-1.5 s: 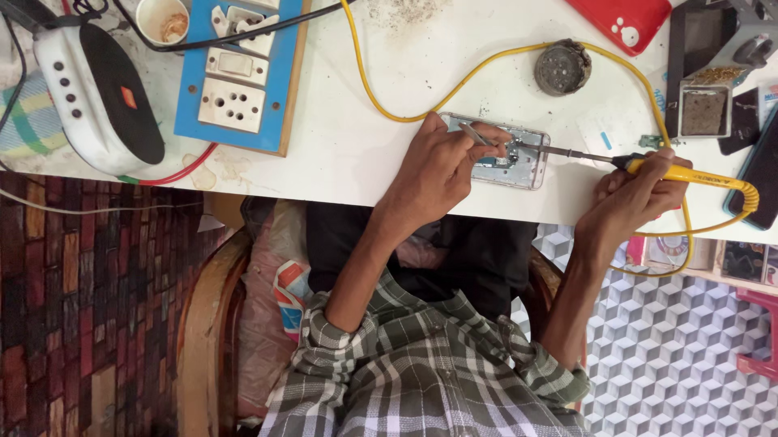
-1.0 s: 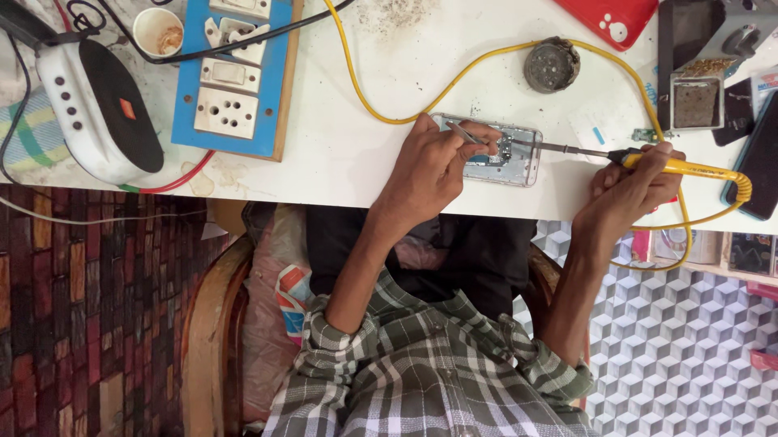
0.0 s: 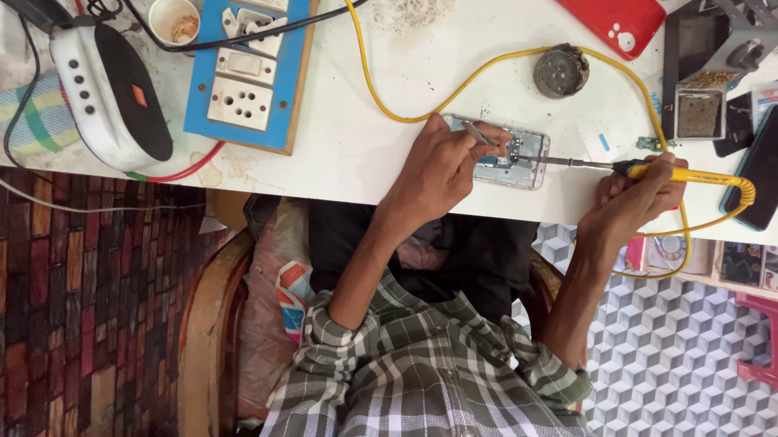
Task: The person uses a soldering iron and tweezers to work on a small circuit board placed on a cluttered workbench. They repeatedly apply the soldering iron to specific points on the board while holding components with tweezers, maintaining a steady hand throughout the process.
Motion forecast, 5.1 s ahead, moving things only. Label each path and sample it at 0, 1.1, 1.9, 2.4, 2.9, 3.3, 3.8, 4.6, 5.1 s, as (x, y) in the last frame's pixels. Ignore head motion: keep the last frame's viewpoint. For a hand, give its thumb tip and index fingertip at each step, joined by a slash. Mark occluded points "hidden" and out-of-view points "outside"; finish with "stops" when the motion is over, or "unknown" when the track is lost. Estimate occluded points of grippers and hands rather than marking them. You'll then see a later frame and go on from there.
yellow soldering iron: (632, 169) (630, 169) (634, 173) (628, 188) (629, 186) (625, 192) (619, 200) (613, 204) (625, 206)
right hand: (675, 157)/(655, 173) (673, 160)/(656, 172) (675, 165)/(662, 172) (678, 174)/(649, 200) (678, 175)/(654, 194) (670, 183)/(643, 209) (644, 197)/(638, 195) (629, 196)/(622, 197) (662, 208)/(636, 212)

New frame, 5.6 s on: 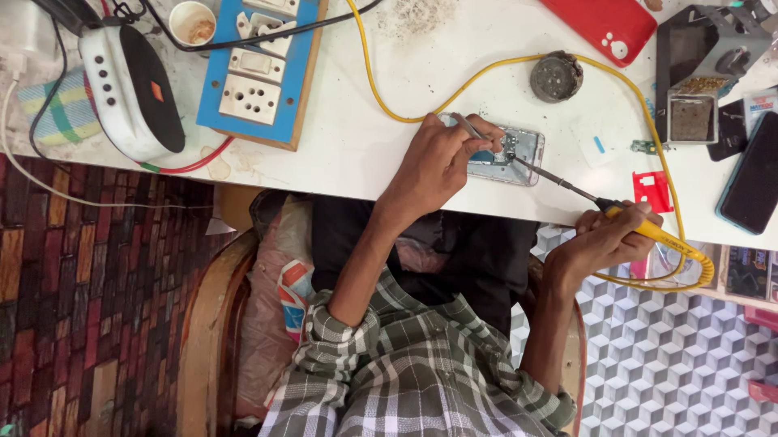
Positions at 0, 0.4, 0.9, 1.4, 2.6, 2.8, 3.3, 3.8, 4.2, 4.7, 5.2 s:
yellow soldering iron: (614, 210) (610, 210) (608, 213) (606, 211) (602, 214) (610, 210) (621, 205) (657, 180) (638, 200) (634, 205) (636, 207)
left hand: (466, 143)/(493, 136) (463, 147)/(496, 134) (468, 146)/(492, 142) (470, 140)/(494, 138) (470, 142)/(496, 134) (472, 143)/(492, 138) (462, 150)/(498, 137) (476, 152)/(497, 134) (479, 148)/(488, 149) (489, 143)/(495, 147) (501, 149)/(513, 129)
right hand: (650, 210)/(625, 224) (648, 209)/(620, 221) (639, 209)/(610, 224) (628, 215)/(620, 209) (629, 212)/(603, 222) (640, 211)/(609, 221) (666, 203)/(633, 214) (704, 190)/(673, 181) (686, 203)/(640, 204) (677, 215)/(652, 201) (683, 209)/(642, 205)

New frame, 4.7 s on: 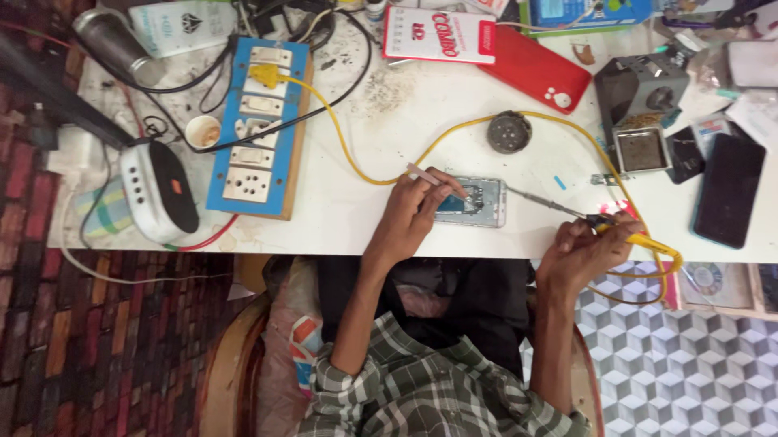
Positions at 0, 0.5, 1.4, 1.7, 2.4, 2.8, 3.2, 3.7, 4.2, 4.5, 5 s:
yellow soldering iron: (602, 226) (601, 227) (588, 227) (587, 227) (584, 226) (591, 221) (582, 220) (584, 222) (581, 229) (575, 230) (571, 226)
metal tweezers: (429, 178) (444, 175) (445, 180) (448, 181) (445, 179) (443, 177) (445, 178) (443, 176) (444, 180) (444, 183) (447, 185)
left hand: (451, 186)/(458, 188) (458, 190)/(469, 172) (456, 188)/(460, 190) (457, 192)/(458, 193) (458, 188)/(457, 185) (457, 184)/(453, 184) (455, 186)/(452, 177) (455, 186)/(454, 183) (457, 187)/(459, 187) (457, 189)/(460, 189) (459, 193)/(464, 196)
right hand: (640, 230)/(619, 220) (640, 224)/(608, 224) (625, 214)/(607, 222) (622, 217)/(611, 221) (615, 212)/(604, 224) (634, 206)/(615, 219) (621, 204)/(604, 217) (616, 209)/(604, 220) (610, 216)/(599, 226) (608, 224)/(588, 232) (601, 217)/(580, 227)

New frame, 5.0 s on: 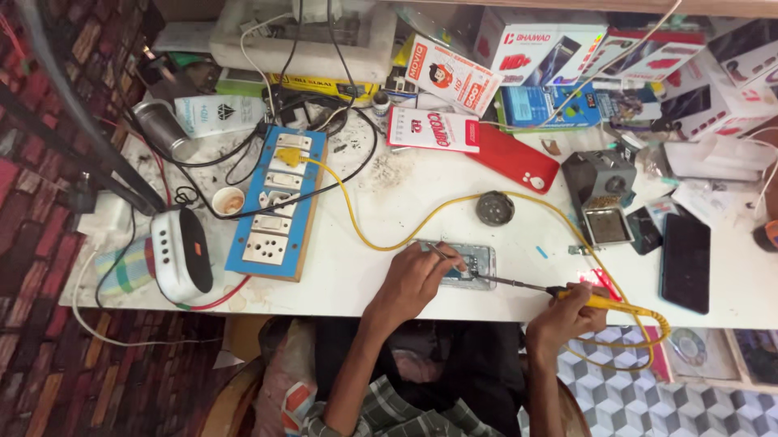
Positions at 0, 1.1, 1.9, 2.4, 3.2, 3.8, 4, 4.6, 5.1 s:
yellow soldering iron: (562, 293) (550, 285) (552, 284) (557, 285) (566, 286) (564, 282) (570, 282) (590, 259) (572, 259)
right hand: (587, 283)/(570, 293) (576, 276)/(557, 282) (578, 274)/(558, 284) (589, 276)/(565, 285) (600, 274)/(584, 287) (593, 269)/(580, 283) (597, 270)/(580, 283) (614, 255)/(601, 257) (594, 253)/(586, 259)

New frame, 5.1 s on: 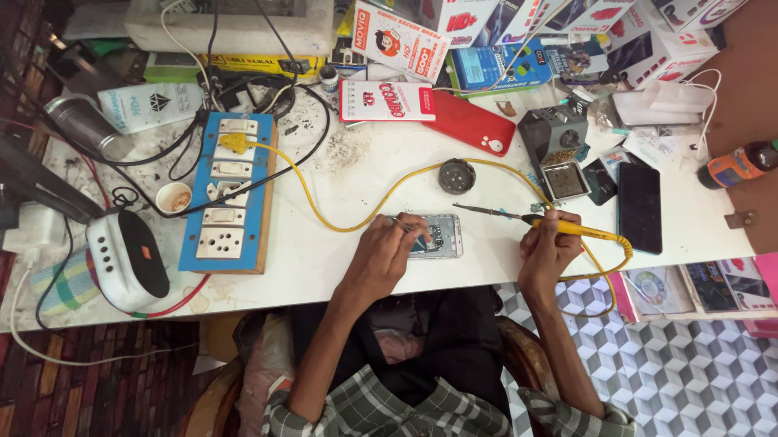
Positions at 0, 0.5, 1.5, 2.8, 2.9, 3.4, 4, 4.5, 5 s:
right hand: (556, 212)/(549, 219) (568, 217)/(560, 227) (539, 211)/(534, 225) (543, 210)/(534, 221) stops

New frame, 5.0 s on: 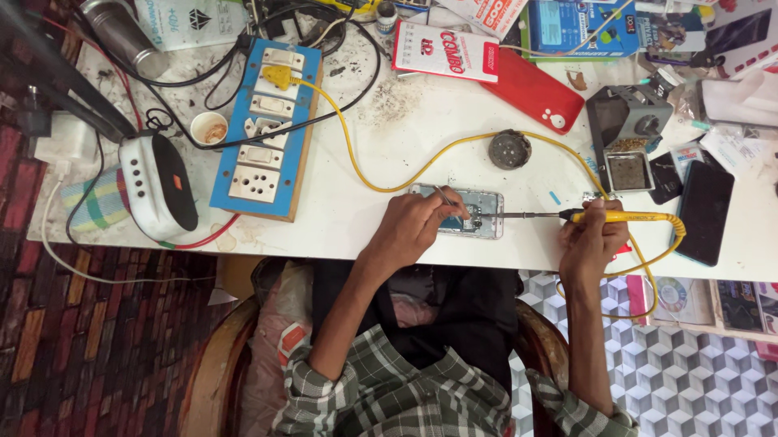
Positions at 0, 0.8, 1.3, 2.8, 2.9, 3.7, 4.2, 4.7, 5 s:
yellow soldering iron: (575, 216) (572, 217) (574, 219) (571, 219) (572, 218) (567, 218) (578, 226) (583, 233) (584, 231)
right hand: (601, 199)/(588, 212) (595, 199)/(586, 211) (597, 202)/(590, 212) (595, 201)/(583, 212) (599, 200)/(585, 212) (590, 201)/(577, 212) (605, 210)/(595, 217) (606, 216)/(604, 226) (608, 216)/(606, 227)

